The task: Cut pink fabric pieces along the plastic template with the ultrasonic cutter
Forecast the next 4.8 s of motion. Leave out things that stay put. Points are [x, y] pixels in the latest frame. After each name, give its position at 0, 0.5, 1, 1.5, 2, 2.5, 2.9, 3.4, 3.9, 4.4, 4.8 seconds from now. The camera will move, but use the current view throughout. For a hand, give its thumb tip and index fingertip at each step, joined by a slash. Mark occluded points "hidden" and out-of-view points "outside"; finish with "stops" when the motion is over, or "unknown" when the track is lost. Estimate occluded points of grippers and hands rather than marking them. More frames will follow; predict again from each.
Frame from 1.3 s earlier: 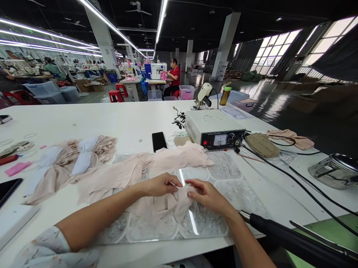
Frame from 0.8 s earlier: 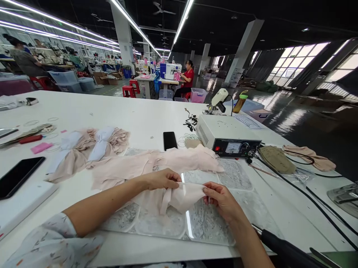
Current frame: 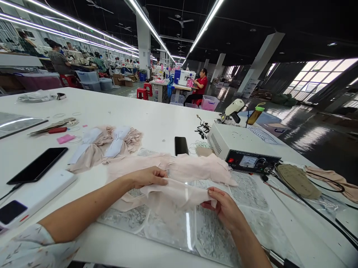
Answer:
sheer pink fabric piece: [171, 199] [172, 202] [173, 203] [178, 200] stops
left hand: [169, 185]/[164, 186] [170, 188]/[163, 189] [200, 191]/[203, 189] [203, 187]/[197, 185] [205, 188]/[206, 189] [205, 188]/[209, 185] [202, 187]/[208, 182] [200, 186]/[205, 179] [200, 184]/[204, 178] [200, 182]/[203, 176] [199, 180]/[202, 172]
right hand: [205, 189]/[207, 194] [206, 186]/[201, 187] [204, 191]/[204, 186] [203, 194]/[206, 184] [203, 193]/[206, 183] [202, 192]/[205, 183] [209, 189]/[209, 186] [207, 191]/[205, 191] [204, 192]/[203, 190] [204, 194]/[202, 189] [200, 194]/[198, 188]

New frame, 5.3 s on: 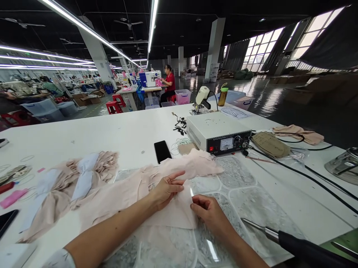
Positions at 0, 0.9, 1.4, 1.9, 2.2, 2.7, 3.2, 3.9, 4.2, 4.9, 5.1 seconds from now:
sheer pink fabric piece: [171, 214] [180, 227] [183, 228] [188, 230] [184, 237] [183, 238] [184, 238] [187, 234] [185, 227] [192, 233] [198, 236]
left hand: [186, 189]/[185, 172] [197, 205]/[197, 182] [199, 211]/[205, 192] [199, 206]/[202, 205] [202, 211]/[206, 214] [200, 211]/[205, 216] [197, 209]/[200, 215] [196, 212]/[199, 214] [203, 202]/[206, 197] [203, 205]/[205, 201] [207, 215]/[215, 216]
right hand: [190, 205]/[185, 205] [206, 220]/[206, 221] [209, 212]/[206, 218] [207, 208]/[211, 218] [205, 209]/[207, 216] [203, 211]/[204, 218] [203, 209]/[205, 218] [206, 211]/[210, 216] [209, 208]/[211, 214] [221, 220]/[218, 219] [228, 228]/[220, 225]

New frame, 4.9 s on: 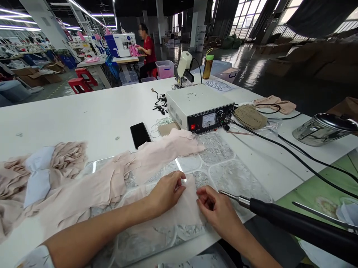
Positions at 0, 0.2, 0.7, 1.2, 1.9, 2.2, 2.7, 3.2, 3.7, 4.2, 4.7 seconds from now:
sheer pink fabric piece: [171, 216] [176, 219] [181, 218] [181, 217] [181, 220] [180, 222] [180, 221] [181, 220] [181, 216] [169, 214] [149, 223]
black handheld ultrasonic cutter: [299, 226] [299, 226] [299, 226] [299, 226] [301, 225] [302, 225] [288, 219] [287, 221] [300, 227] [263, 199] [263, 199]
left hand: [182, 187]/[184, 183] [185, 197]/[194, 196] [187, 202]/[197, 199] [187, 202]/[198, 198] [186, 202]/[197, 199] [185, 203]/[197, 199] [186, 204]/[198, 200] [186, 203]/[198, 200] [184, 194]/[193, 191] [189, 197]/[180, 194] [174, 220]/[179, 199]
right hand: [199, 198]/[197, 198] [205, 205]/[197, 204] [212, 217]/[200, 211] [213, 214]/[199, 202] unknown

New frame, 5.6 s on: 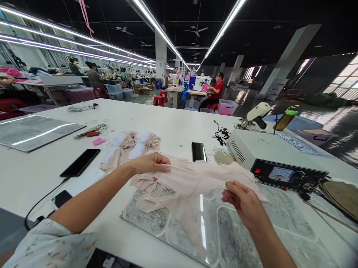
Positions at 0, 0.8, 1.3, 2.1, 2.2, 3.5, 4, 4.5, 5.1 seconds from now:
sheer pink fabric piece: [182, 190] [181, 207] [171, 184] [188, 174] [189, 175] [201, 225] stops
left hand: [174, 171]/[169, 173] [160, 205]/[162, 201] [153, 176]/[150, 181] [202, 185]/[202, 189] [201, 186]/[201, 190] [228, 235]/[241, 237] [231, 240]/[243, 239] [236, 237]/[245, 234] [236, 236]/[245, 235]
right hand: [225, 181]/[227, 191] [197, 237]/[194, 227] [189, 186]/[193, 194] [238, 204]/[235, 204] [239, 207]/[234, 204] unknown

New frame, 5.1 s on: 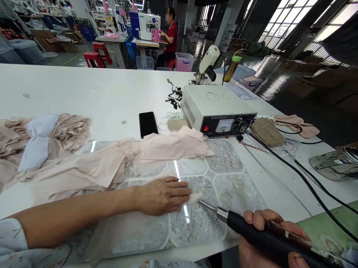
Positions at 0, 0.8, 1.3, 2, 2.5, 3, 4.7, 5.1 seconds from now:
black handheld ultrasonic cutter: [277, 244] hidden hidden [281, 209] [278, 213] [279, 217] [281, 213] [281, 212]

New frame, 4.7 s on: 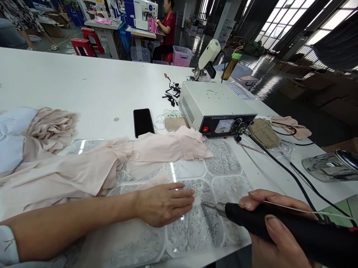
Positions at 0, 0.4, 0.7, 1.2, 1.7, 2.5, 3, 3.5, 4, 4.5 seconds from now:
sheer pink fabric piece: [140, 231] [140, 231] [140, 230] [140, 231] [140, 231] [130, 234] [128, 234] [126, 233] [138, 231] [135, 233]
black handheld ultrasonic cutter: [291, 229] [291, 228] [289, 227] [290, 226] [286, 221] [290, 236] [300, 233] [309, 230] [304, 233] [299, 231]
right hand: [269, 212]/[272, 203] [268, 214]/[269, 202] [264, 211]/[268, 202] [264, 210]/[270, 202] [260, 207]/[263, 196] [243, 208]/[244, 193] unknown

